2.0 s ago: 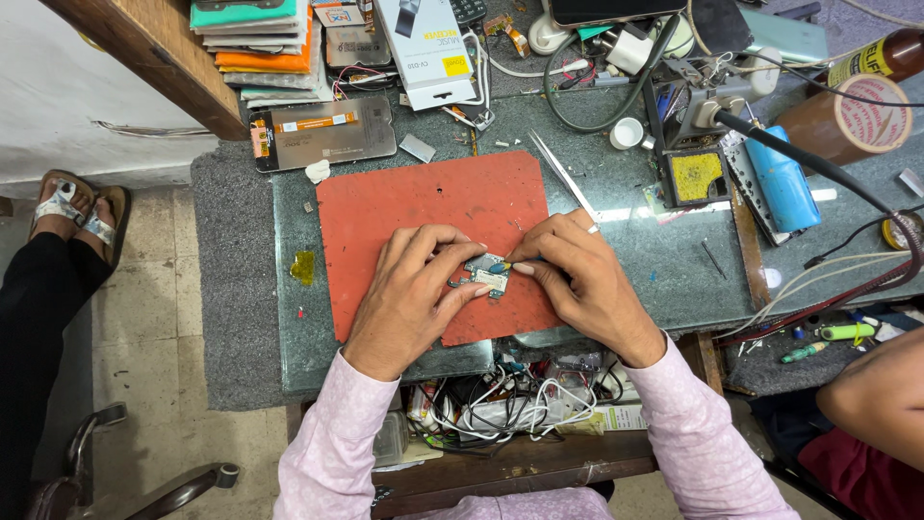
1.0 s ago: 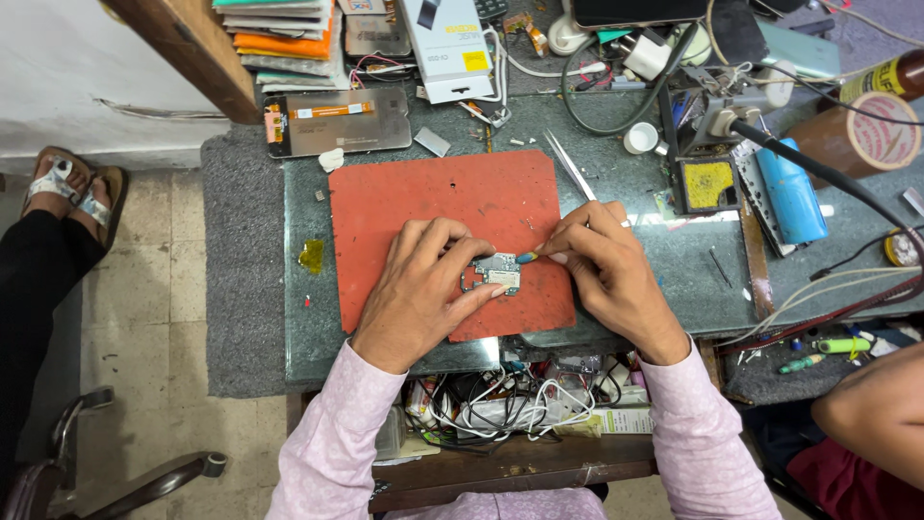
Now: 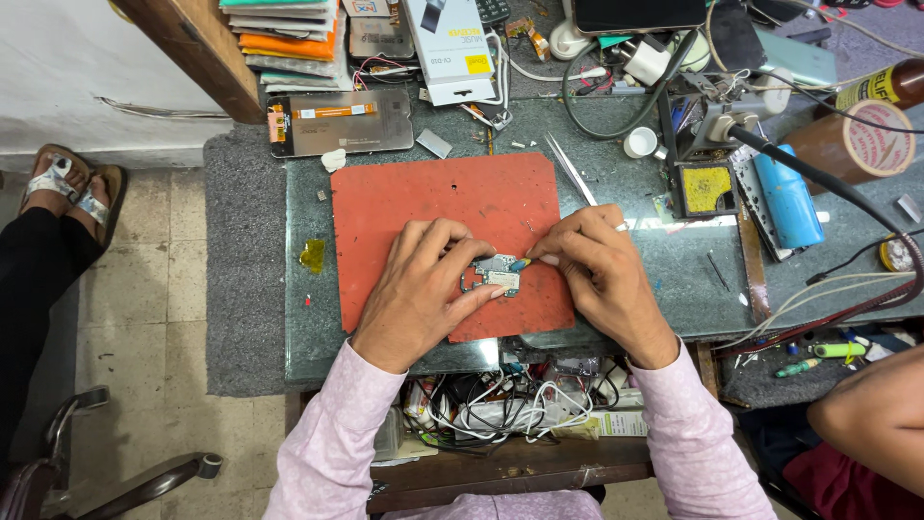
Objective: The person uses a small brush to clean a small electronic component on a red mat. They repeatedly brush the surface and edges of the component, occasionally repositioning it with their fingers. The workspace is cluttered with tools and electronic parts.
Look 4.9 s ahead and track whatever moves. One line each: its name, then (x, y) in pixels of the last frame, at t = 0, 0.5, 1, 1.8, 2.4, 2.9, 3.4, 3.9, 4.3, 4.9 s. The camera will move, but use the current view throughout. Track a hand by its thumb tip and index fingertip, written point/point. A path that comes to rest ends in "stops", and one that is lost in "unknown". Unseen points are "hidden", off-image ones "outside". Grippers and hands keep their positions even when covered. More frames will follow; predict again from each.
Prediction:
small blue-tipped brush: (525, 263) (512, 267) (515, 261) (518, 257) (501, 266) (506, 262) (518, 259) stops

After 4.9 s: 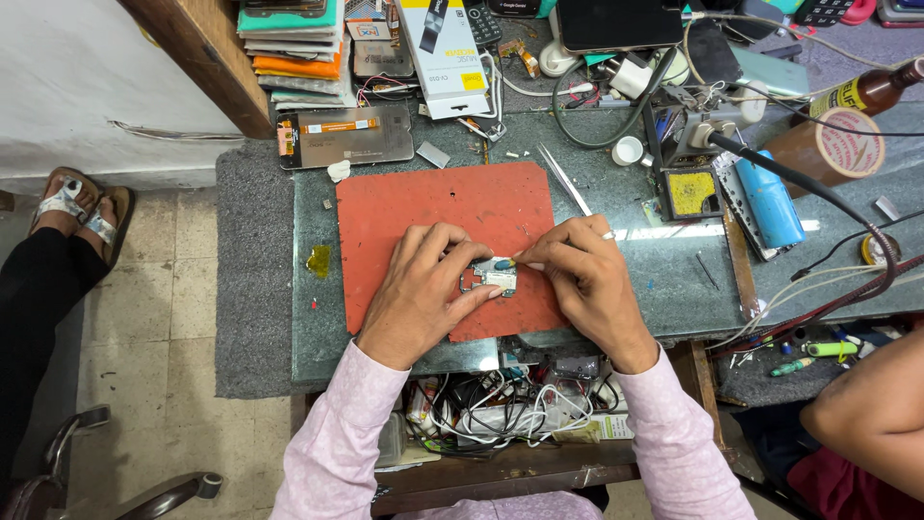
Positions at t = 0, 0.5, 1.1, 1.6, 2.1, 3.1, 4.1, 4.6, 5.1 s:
right hand: (547, 266)/(520, 259) (541, 268)/(518, 261) (534, 270)/(513, 262) (541, 265)/(516, 256) (537, 267)/(514, 258) (535, 268)/(514, 258) stops

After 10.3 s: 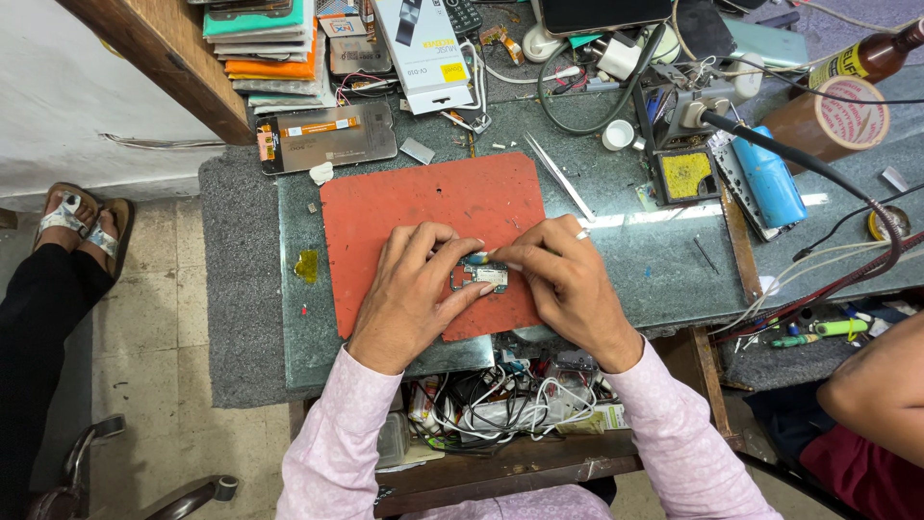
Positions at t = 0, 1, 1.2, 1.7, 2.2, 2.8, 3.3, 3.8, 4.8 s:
small blue-tipped brush: (482, 260) (480, 262) (477, 268) (478, 269) (475, 266) (478, 259) (481, 259) (486, 254) (501, 262)
left hand: (489, 292)/(474, 245) (489, 293)/(474, 244) (488, 292)/(474, 245) (488, 293)/(473, 246) (487, 292)/(473, 246) (487, 293)/(473, 244) (487, 294)/(474, 240) (586, 467)/(580, 378) (474, 295)/(463, 248)

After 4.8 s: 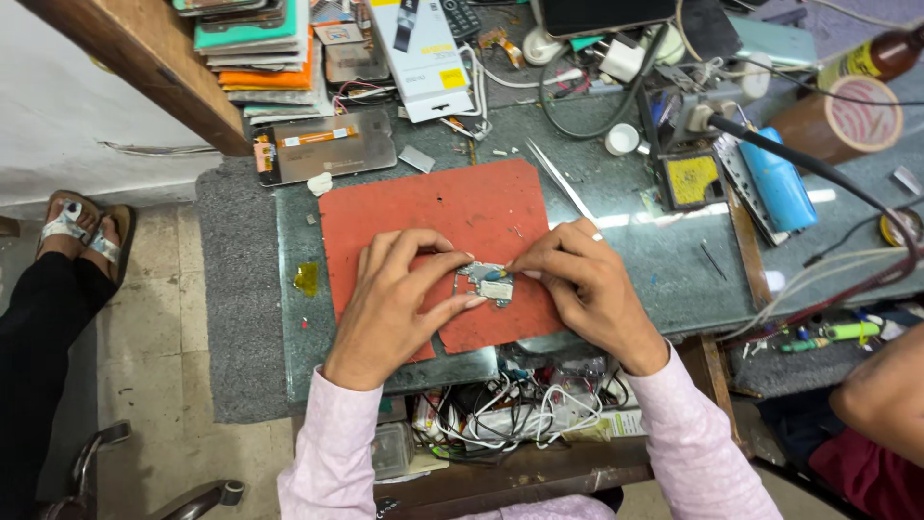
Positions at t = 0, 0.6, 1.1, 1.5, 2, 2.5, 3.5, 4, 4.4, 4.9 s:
small blue-tipped brush: (502, 273) (508, 276) (481, 277) (522, 277) (496, 262) (509, 277) (506, 270) stops
right hand: (545, 274)/(514, 265) (548, 282)/(522, 273) (529, 285)/(495, 276) (574, 288)/(532, 272) (544, 275)/(508, 260) (560, 292)/(521, 274) (547, 285)/(511, 266) (548, 288)/(511, 265) (552, 287)/(515, 262) (544, 279)/(517, 257)

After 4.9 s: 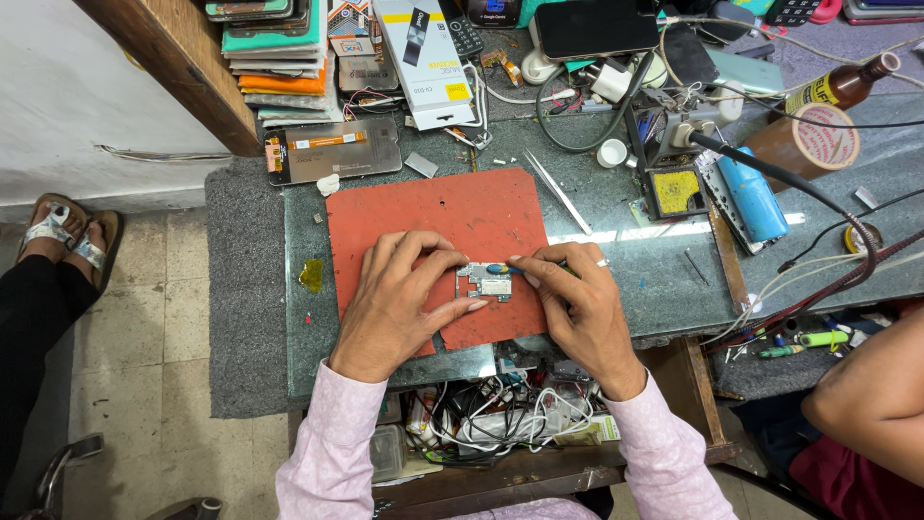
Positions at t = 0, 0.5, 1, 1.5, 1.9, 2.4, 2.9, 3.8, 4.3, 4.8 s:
small blue-tipped brush: (505, 269) (507, 268) (512, 267) (507, 272) (491, 267) (491, 264) (493, 269) (492, 265) (492, 263) (487, 259)
right hand: (539, 280)/(516, 259) (534, 277)/(520, 256) (525, 284)/(524, 262) (519, 301)/(516, 270) (502, 308)/(497, 269) (501, 301)/(497, 265) (506, 309)/(500, 276) (507, 306)/(497, 267) stops

